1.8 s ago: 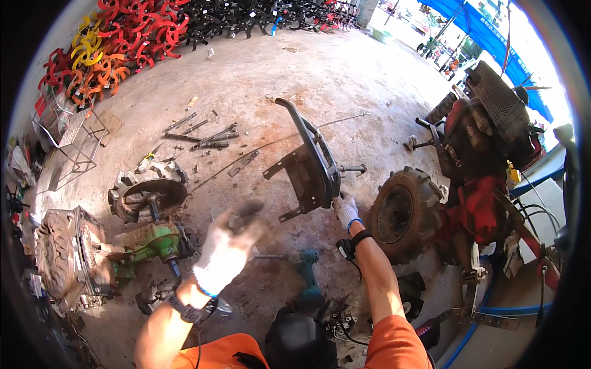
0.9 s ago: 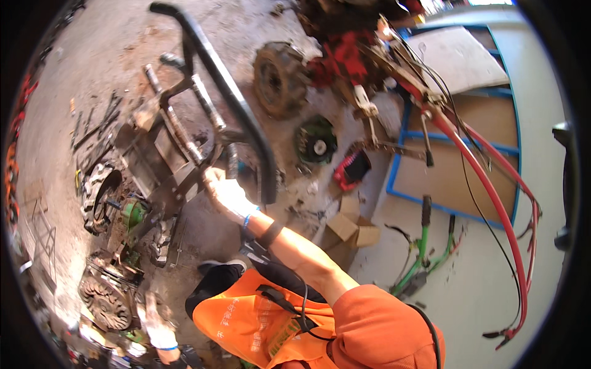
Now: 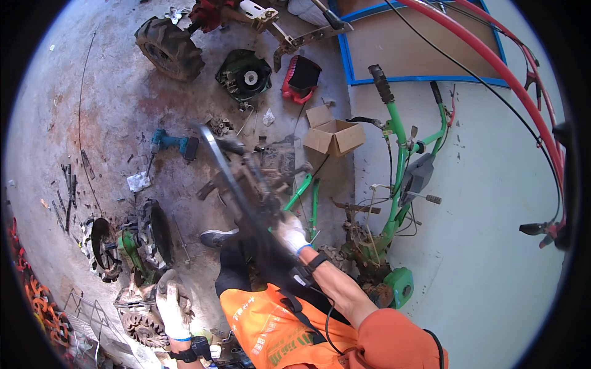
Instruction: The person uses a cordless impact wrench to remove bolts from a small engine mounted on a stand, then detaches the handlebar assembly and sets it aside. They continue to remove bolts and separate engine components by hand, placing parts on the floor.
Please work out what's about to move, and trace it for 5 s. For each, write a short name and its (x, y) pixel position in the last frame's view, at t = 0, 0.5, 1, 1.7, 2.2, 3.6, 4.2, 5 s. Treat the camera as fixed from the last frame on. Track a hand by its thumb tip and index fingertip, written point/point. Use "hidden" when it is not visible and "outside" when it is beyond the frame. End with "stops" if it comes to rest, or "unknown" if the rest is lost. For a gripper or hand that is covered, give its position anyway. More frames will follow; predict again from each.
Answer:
black metal bumper frame with mounting plate: (248, 189) (327, 169) (344, 155) (344, 176) (340, 166) (308, 251) (300, 249) (313, 245)
left hand: (170, 281)/(172, 273) (190, 269)/(189, 266) (192, 244)/(188, 241) (201, 230)/(197, 226) (202, 226)/(197, 221) (201, 218)/(198, 211) (196, 222)/(191, 215) (188, 235)/(185, 226)
right hand: (274, 218)/(278, 217) (336, 200)/(335, 204) (347, 175)/(345, 181) (344, 200)/(342, 202) (339, 183)/(334, 189) (326, 260)/(326, 257) (309, 252)/(311, 244) (323, 268)/(322, 262)

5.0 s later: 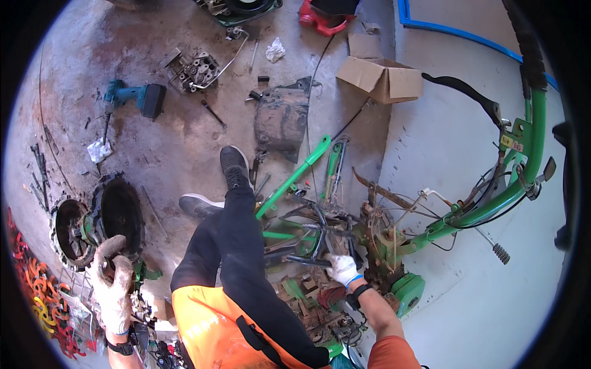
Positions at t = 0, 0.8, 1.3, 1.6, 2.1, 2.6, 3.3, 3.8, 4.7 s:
black metal bumper frame with mounting plate: (319, 235) (324, 232) (306, 226) (305, 218) hidden hidden hidden hidden hidden
left hand: (121, 262)/(120, 243) (107, 269)/(104, 252) (120, 271)/(118, 255) (132, 269)/(138, 258) (156, 281)/(159, 274) (148, 323)/(155, 318) (142, 338)/(139, 339) (140, 333)/(143, 335) (155, 315)/(140, 334)
right hand: (326, 268)/(326, 259) (326, 260)/(324, 257) (281, 260)/(284, 243) (318, 227)/(322, 225) (181, 149)/(177, 142) (163, 258)/(160, 249) (142, 286)/(140, 287) (122, 262)/(118, 267) (131, 245)/(129, 247)

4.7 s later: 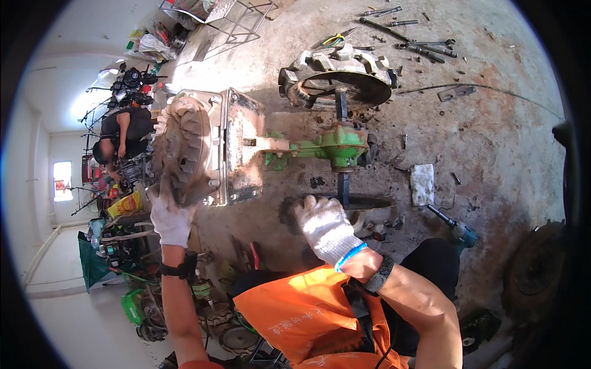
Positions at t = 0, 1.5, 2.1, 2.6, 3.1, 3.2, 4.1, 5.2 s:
small silver open-end wrench: hidden (222, 250) hidden hidden (255, 202) (259, 202) (275, 217) (304, 174)
left hand: (196, 201)/(165, 170) (153, 249)/(171, 243) (146, 254)/(143, 257) (198, 222)/(207, 223) (245, 196)/(255, 198) (252, 195)/(257, 196) (280, 219)/(285, 214) (304, 177)/(305, 169)
right hand: (308, 219)/(305, 210) (312, 222)/(308, 208) (332, 233)/(314, 199) (331, 221)/(319, 192) (331, 226)/(317, 195) (331, 226)/(315, 195) (335, 227)/(323, 188) (338, 229)/(326, 190)

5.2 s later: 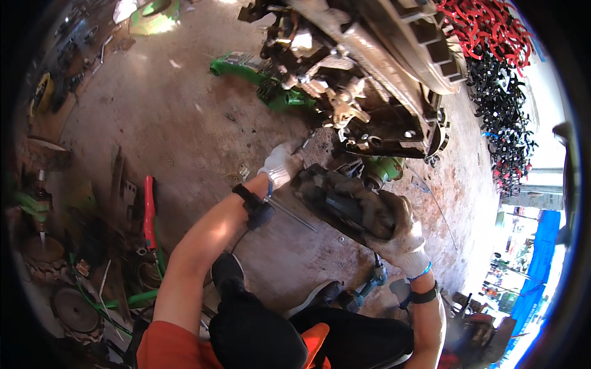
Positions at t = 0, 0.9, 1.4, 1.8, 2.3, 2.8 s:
small silver open-end wrench: (301, 146) (231, 194) (257, 239) (261, 239) (264, 242) hidden
left hand: (305, 150)/(300, 141) (227, 206)/(223, 195) (245, 247)/(251, 232) (253, 247)/(253, 235) (241, 232)/(240, 218) (237, 233)/(235, 220)
right hand: (367, 236)/(385, 194) (359, 228)/(378, 185) (410, 272)/(404, 270) (470, 273)/(473, 267) (397, 245)/(393, 236) (369, 281)/(381, 280)

